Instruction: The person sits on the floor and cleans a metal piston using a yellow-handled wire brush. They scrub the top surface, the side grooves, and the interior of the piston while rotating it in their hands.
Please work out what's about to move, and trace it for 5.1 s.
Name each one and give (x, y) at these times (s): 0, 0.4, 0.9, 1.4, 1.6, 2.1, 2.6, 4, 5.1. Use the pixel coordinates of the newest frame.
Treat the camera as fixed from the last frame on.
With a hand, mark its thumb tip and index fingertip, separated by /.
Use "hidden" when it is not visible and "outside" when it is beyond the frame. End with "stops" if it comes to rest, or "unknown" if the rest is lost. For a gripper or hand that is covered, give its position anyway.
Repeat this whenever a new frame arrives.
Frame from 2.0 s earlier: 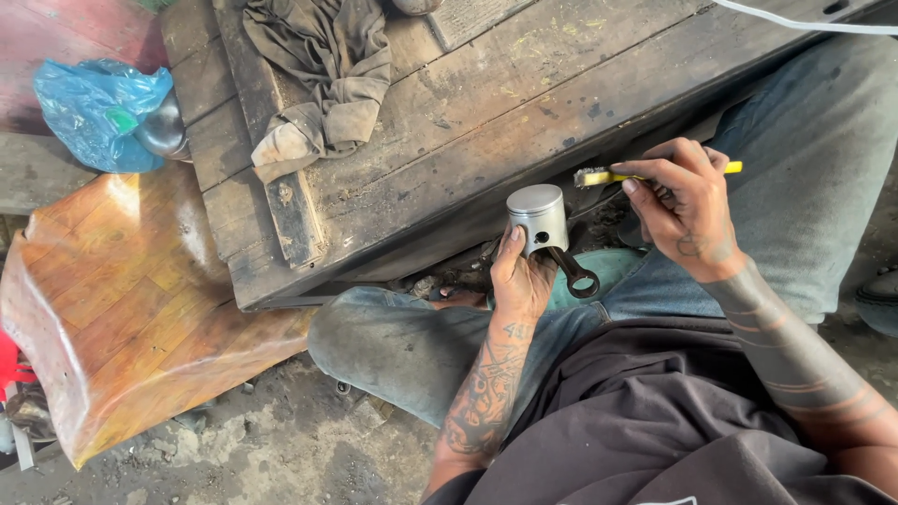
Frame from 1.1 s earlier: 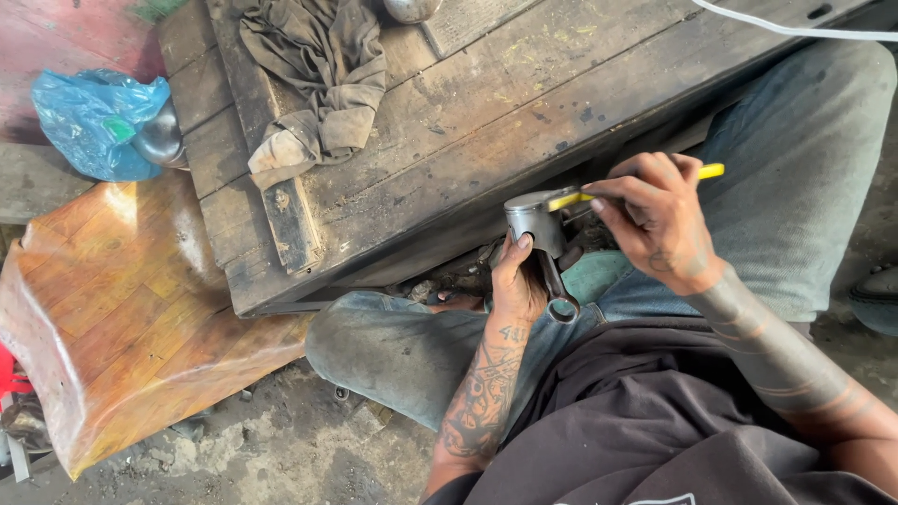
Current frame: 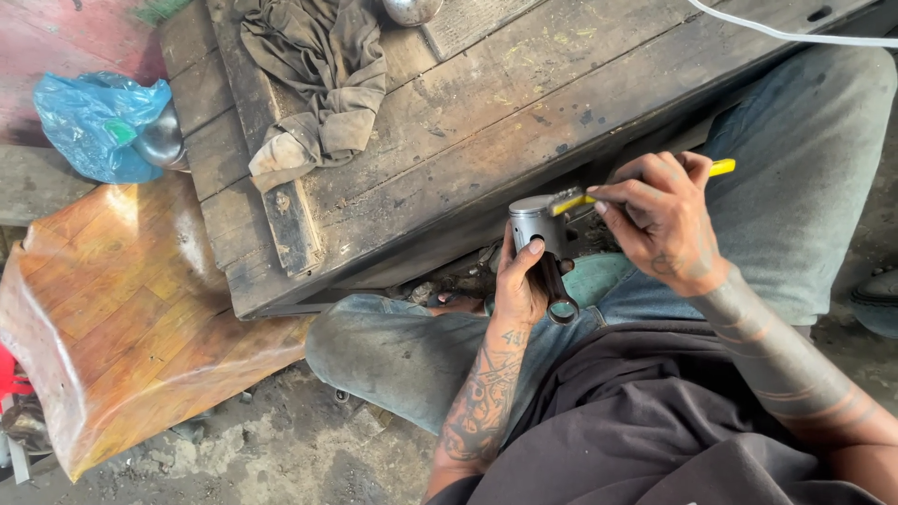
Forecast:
yellow-handled wire brush: (641, 187) (639, 186) (629, 192) (620, 193) (625, 189) (627, 192) (595, 213) (587, 217) (585, 213)
left hand: (544, 238)/(520, 210) (540, 242)/(524, 206) (537, 240)/(523, 204) (533, 239)/(517, 205) (534, 237)/(517, 204) (537, 238)/(514, 209) (533, 237)/(502, 209) (531, 240)/(504, 216) (516, 240)/(526, 216)
right hand: (593, 202)/(592, 198) (592, 202)/(591, 198) (583, 207)/(582, 201) (575, 209)/(575, 205) (579, 206)/(581, 198) (583, 206)/(583, 197) (581, 209)/(579, 203) (570, 220)/(577, 211) (583, 225)/(583, 200)

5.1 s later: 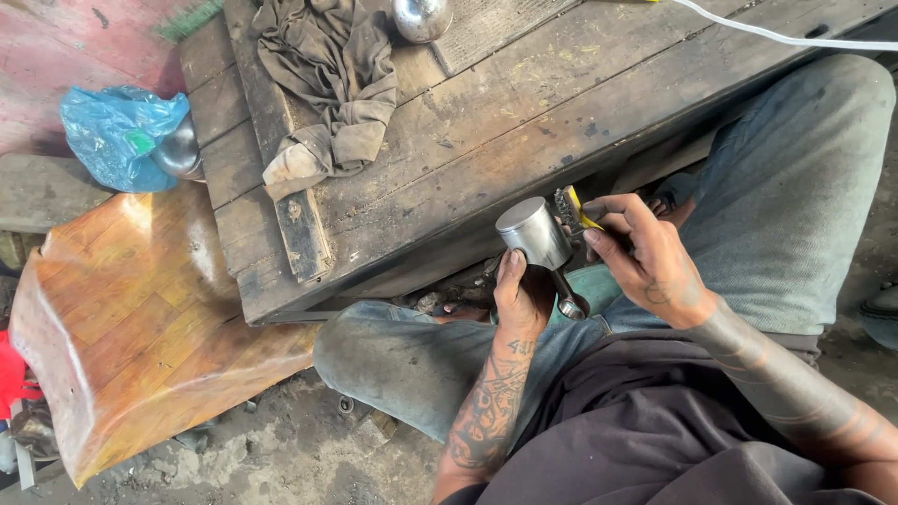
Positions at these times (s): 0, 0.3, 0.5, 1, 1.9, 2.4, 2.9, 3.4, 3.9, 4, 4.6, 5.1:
yellow-handled wire brush: (589, 222) (589, 217) (584, 219) (584, 219) (575, 219) (575, 221) (570, 227) (569, 223) (569, 222) (565, 230) (578, 221) (577, 219)
left hand: (522, 249)/(532, 225) (541, 247)/(535, 227) (548, 248)/(532, 216) (550, 255)/(544, 219) (565, 248)/(547, 225) (563, 247)/(542, 227) (563, 245)/(538, 226) (563, 244)/(525, 224) (569, 247)/(529, 225) (567, 247)/(530, 226) (556, 258)/(533, 225) (562, 257)/(548, 243)
right hand: (588, 233)/(587, 209) (591, 225)/(581, 196) (587, 231)/(575, 210) (589, 232)/(577, 213) (585, 234)/(567, 217) (584, 237)/(564, 218) (580, 243)/(563, 230) (574, 237)/(559, 224) (581, 239)/(563, 220) (572, 249)/(553, 231) (589, 234)/(573, 219) (590, 236)/(576, 218)

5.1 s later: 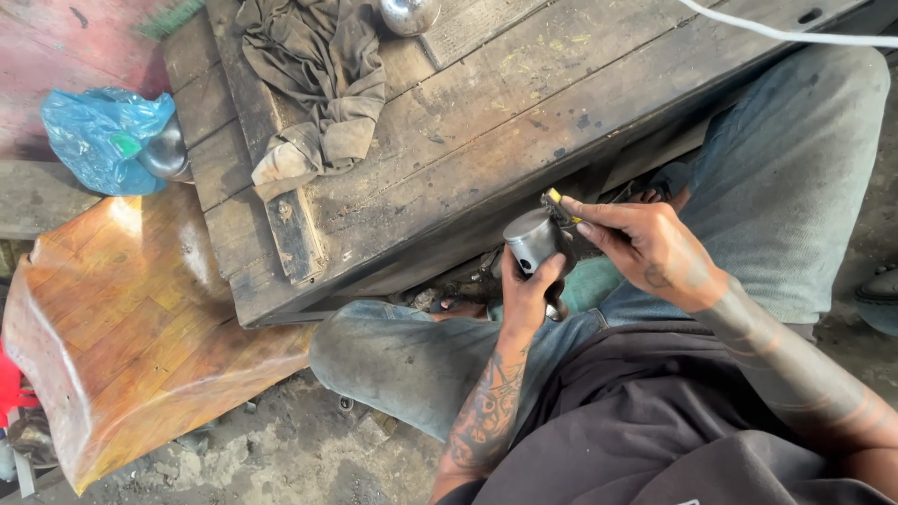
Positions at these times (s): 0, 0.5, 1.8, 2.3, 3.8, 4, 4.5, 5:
yellow-handled wire brush: (571, 213) (570, 219) (558, 249) (565, 233) (560, 245) (566, 225) (559, 239) (563, 235)
left hand: (557, 251)/(542, 238) (546, 257)/(547, 246) (542, 262)/(539, 238) (544, 259)/(543, 235) (532, 254)/(534, 220) (530, 262)/(535, 221) (524, 272)/(537, 223) (505, 267)/(536, 225)
right hand: (584, 230)/(570, 212) (583, 240)/(567, 220) (574, 267)/(555, 250) (585, 249)/(568, 233) (579, 262)/(562, 246) (574, 243)/(559, 221) (577, 258)/(555, 238) (581, 254)/(558, 234)

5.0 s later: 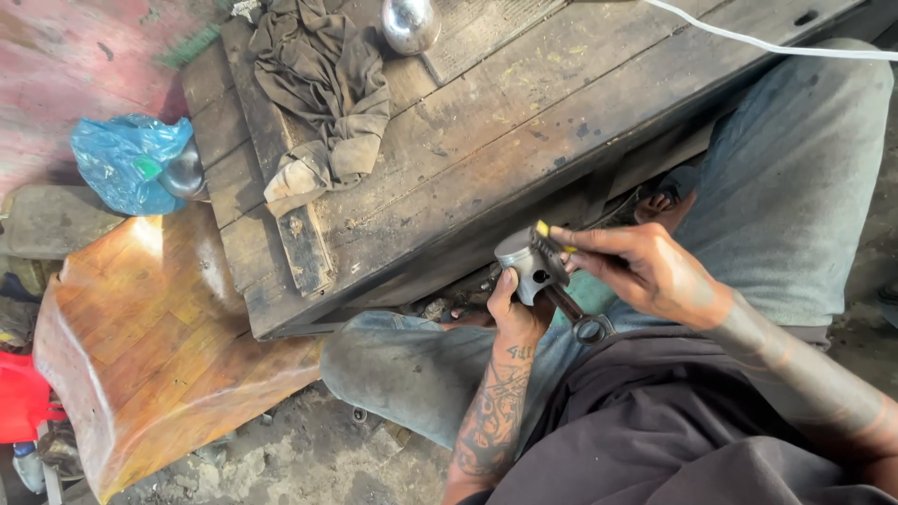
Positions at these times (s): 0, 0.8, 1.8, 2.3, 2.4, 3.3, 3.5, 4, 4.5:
yellow-handled wire brush: (561, 244) (572, 234) (580, 234) (567, 244) (576, 221) (621, 218) (623, 217) (630, 209) (628, 210)
left hand: (509, 277)/(539, 235) (525, 277)/(531, 249) (528, 276)/(524, 250) (510, 258)/(544, 228) (522, 271)/(547, 227) (515, 294)/(547, 240) (516, 294)/(540, 237) (527, 291)/(539, 238) (529, 283)/(537, 233)
right hand: (580, 262)/(557, 243) (592, 250)/(570, 229) (597, 243)/(574, 219) (586, 262)/(556, 229) (590, 239)/(569, 206) (581, 242)/(572, 232) (587, 242)/(577, 234) (587, 237)/(585, 229) (583, 231)/(580, 226)

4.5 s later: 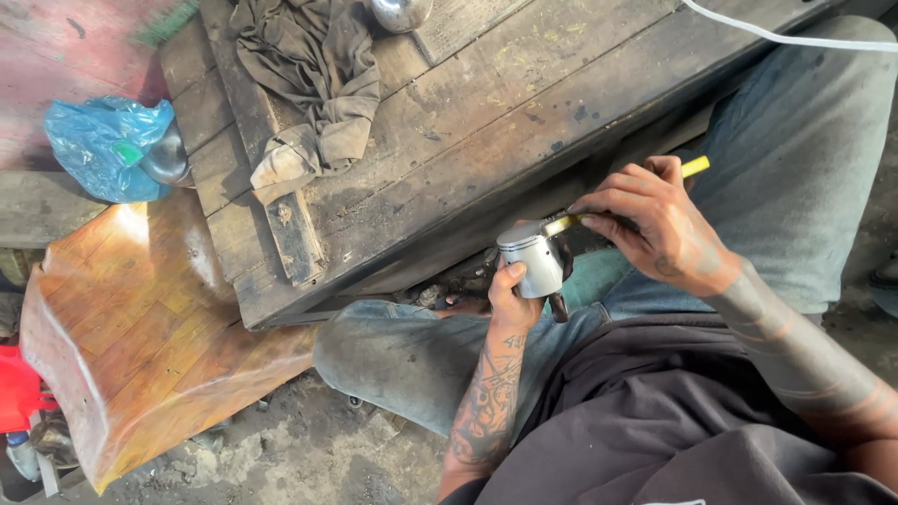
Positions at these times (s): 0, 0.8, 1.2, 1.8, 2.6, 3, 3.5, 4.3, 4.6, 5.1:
metal piston with connecting rod: (532, 262) (534, 268) (532, 268) (530, 265) (516, 264) (508, 263) (530, 258) (542, 239) stops
yellow-handled wire brush: (626, 196) (620, 202) (616, 207) (608, 207) (617, 198) (622, 194) (612, 200) (626, 198) (625, 197) (637, 183)
left hand: (523, 270)/(531, 219) (520, 282)/(536, 225) (519, 283)/(538, 226) (516, 274)/(537, 221) (496, 279)/(525, 224) (485, 281)/(527, 227) (518, 266)/(531, 211) (529, 244)/(539, 225) stops
right hand: (579, 219)/(576, 214) (579, 226)/(573, 220) (573, 233)/(568, 228) (566, 232)/(563, 227) (571, 219)/(567, 214) (583, 213)/(581, 207) (563, 227)/(564, 219) (575, 221)/(573, 213) (572, 219)/(572, 212) (582, 207)/(583, 196)

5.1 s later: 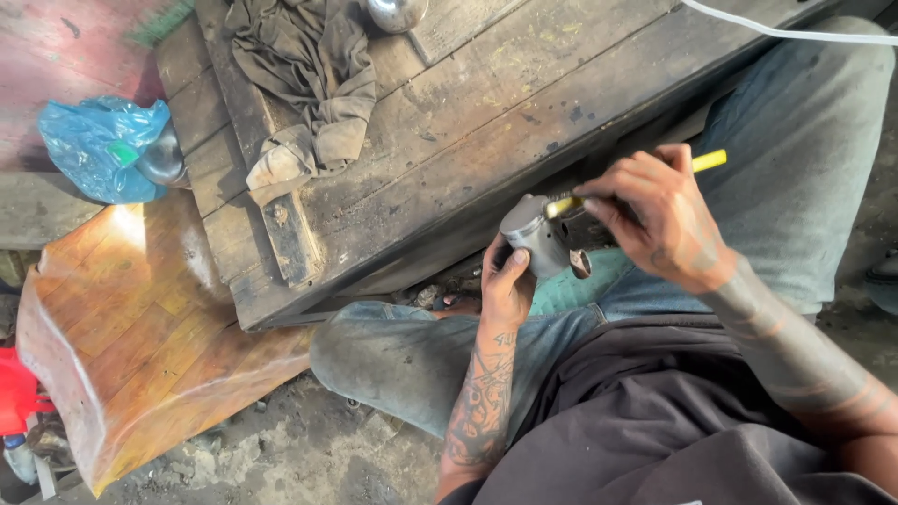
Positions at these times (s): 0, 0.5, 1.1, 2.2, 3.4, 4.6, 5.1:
yellow-handled wire brush: (634, 184) (671, 164) (638, 185) (602, 199) (630, 185) (623, 191) (623, 190)
left hand: (525, 244)/(533, 216) (500, 237)/(535, 198) (499, 250)/(536, 222) (491, 228)/(541, 212) stops
right hand: (579, 207)/(581, 196) (629, 176)/(622, 164) (596, 202)/(600, 187) (565, 218)/(565, 210) (579, 202)/(584, 195) (569, 211)/(571, 208) (571, 210)/(575, 206)

